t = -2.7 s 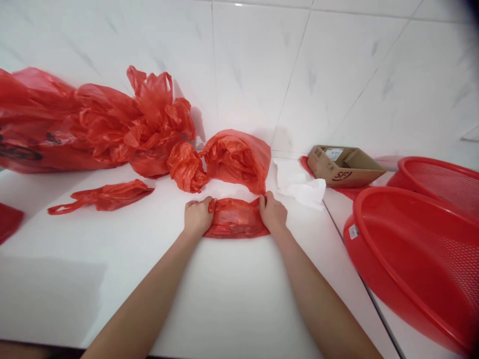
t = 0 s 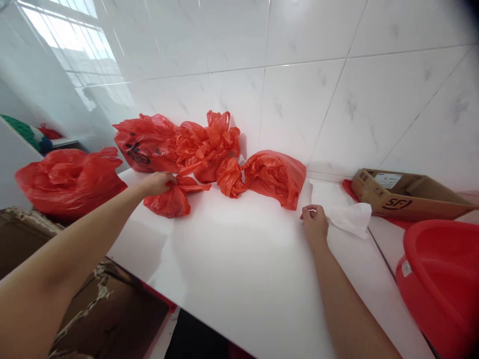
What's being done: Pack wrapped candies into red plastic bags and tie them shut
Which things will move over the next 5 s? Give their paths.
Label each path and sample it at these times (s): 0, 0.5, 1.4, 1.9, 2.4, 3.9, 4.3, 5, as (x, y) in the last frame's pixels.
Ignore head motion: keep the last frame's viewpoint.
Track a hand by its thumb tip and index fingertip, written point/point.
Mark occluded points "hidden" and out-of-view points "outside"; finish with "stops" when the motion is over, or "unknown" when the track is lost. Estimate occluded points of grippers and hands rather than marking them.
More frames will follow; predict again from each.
knotted red plastic bag of candies: (168, 201) (181, 197) stops
left hand: (179, 183)/(178, 179) (184, 184)/(183, 179) (272, 207)/(279, 206) (272, 204)/(277, 206) (270, 204)/(275, 205) (237, 190)/(233, 186) (248, 191)/(233, 175) (257, 194)/(256, 182)
right hand: (304, 209)/(305, 210) (304, 208)/(304, 210) (308, 204)/(303, 207) (301, 206)/(299, 209) (300, 207)/(298, 208) (268, 212)/(269, 201) (270, 213)/(268, 203) outside/(471, 266)

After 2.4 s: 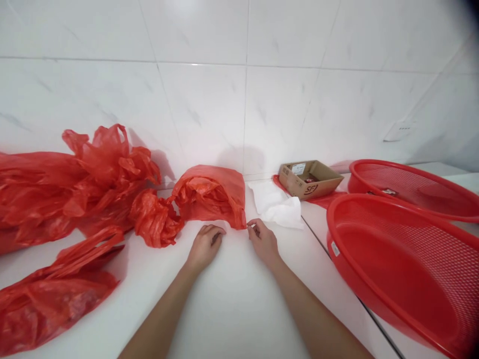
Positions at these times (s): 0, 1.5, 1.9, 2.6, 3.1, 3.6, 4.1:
crumpled red plastic bag: (156, 219) (168, 222) (160, 219) (152, 225) (154, 223) (159, 228) (159, 228)
red and yellow wrapped candy: hidden hidden hidden hidden (389, 249) (267, 257) (258, 268)
left hand: (219, 235)/(225, 235) (170, 240)/(162, 235) (186, 238)/(156, 225) (200, 238)/(193, 224) (203, 235)/(198, 224) (242, 258)/(247, 258) (251, 265)/(248, 268)
right hand: (250, 227)/(248, 227) (220, 254)/(217, 238) (222, 252)/(216, 239) (384, 259)/(375, 248) (401, 250)/(379, 247) (272, 263)/(266, 238) (265, 271)/(259, 242)

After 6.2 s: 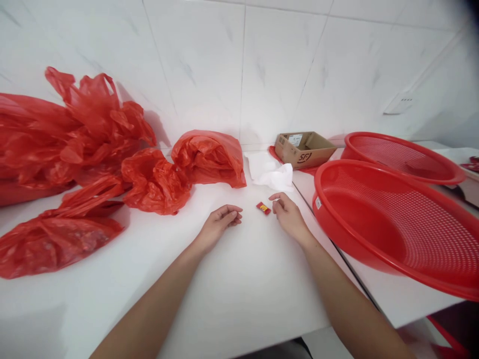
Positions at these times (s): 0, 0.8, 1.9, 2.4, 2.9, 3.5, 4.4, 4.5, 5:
red plastic bag with loop handles: hidden hidden hidden hidden hidden (209, 161) (234, 212) (238, 220) (239, 218)
red plastic colander basket: (402, 160) (402, 160) (402, 160) (402, 160) (402, 160) (402, 160) (402, 160) (402, 160) (407, 151)
red and yellow wrapped candy: (263, 208) (246, 215) (352, 189) hidden hidden hidden hidden hidden hidden
left hand: (238, 211)/(241, 212) (242, 216)/(241, 206) (242, 214)/(238, 226) (234, 206)/(239, 223) stops
right hand: (275, 202)/(270, 201) (254, 216)/(251, 207) (353, 192)/(363, 190) (414, 186)/(425, 184) unknown

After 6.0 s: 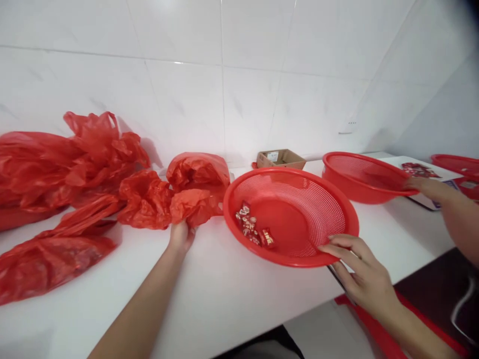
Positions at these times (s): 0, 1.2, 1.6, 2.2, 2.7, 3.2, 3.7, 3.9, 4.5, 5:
red plastic bag with loop handles: (196, 206) hidden (213, 261) (225, 265) (207, 256) (209, 257) (196, 274) (209, 284) (213, 272) (236, 243)
red plastic colander basket: (290, 216) (318, 217) stops
dark red flower-patterned wrapped candies: (249, 225) (249, 225) (249, 225) (249, 225) (249, 225) (249, 225) (249, 225) (249, 225) (249, 225) (279, 212)
right hand: (338, 257)/(323, 250) (268, 309)/(263, 287) (243, 266)/(248, 271) (256, 241)/(244, 242) (247, 253)/(248, 241) (233, 250)/(220, 255) (237, 266)/(217, 237) (245, 244)/(230, 221) (284, 212)/(284, 211) (277, 210)/(282, 209)

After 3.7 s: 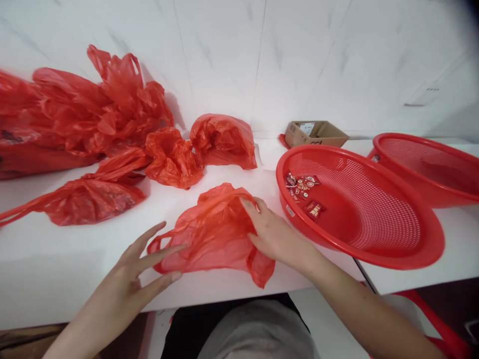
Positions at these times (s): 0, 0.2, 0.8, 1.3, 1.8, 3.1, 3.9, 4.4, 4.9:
red plastic bag with loop handles: (217, 232) (227, 244) (234, 234) (259, 212) (254, 206) (254, 210) (258, 211) (253, 208) (251, 207)
dark red flower-patterned wrapped candies: (305, 185) (305, 185) (305, 185) (302, 192) (336, 174) (255, 211) stops
red and white wrapped candies: (292, 185) (292, 185) (292, 185) (292, 185) (292, 185) (312, 185) (300, 152) (231, 205) (231, 205)
left hand: (180, 269)/(185, 247) (199, 251)/(203, 237) (198, 230)/(202, 201) (236, 199)/(239, 191) (233, 198)/(235, 183) (233, 208)/(231, 179) (235, 206)/(233, 178) (232, 206)/(227, 178) (232, 202)/(227, 178)
right hand: (257, 233)/(239, 203) (273, 213)/(259, 187) (310, 190)/(309, 189) (303, 188)/(307, 187) (333, 169)/(342, 172) (305, 181)/(303, 177) (292, 157)/(290, 147) (304, 161)/(300, 154) (320, 194)/(316, 191)

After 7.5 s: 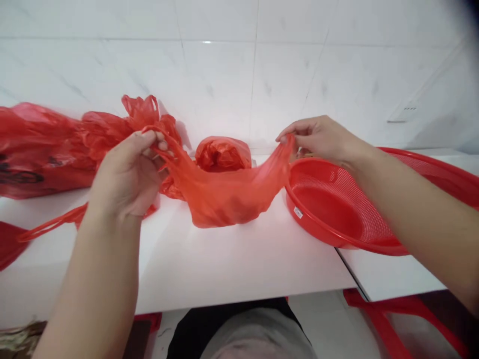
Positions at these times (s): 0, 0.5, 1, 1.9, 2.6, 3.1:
red plastic bag with loop handles: (227, 197) (219, 186) (207, 212) (215, 206) (215, 210) (226, 212)
left hand: (151, 138)/(154, 143) (211, 140)/(212, 109) (211, 146)/(205, 173) (207, 177)/(225, 169) (182, 192)/(191, 194) (198, 190)/(200, 202)
right hand: (289, 134)/(284, 135) (250, 114)/(249, 117) (214, 159)/(211, 152) (221, 176)/(212, 175) (241, 187)/(239, 192) (244, 189)/(241, 192)

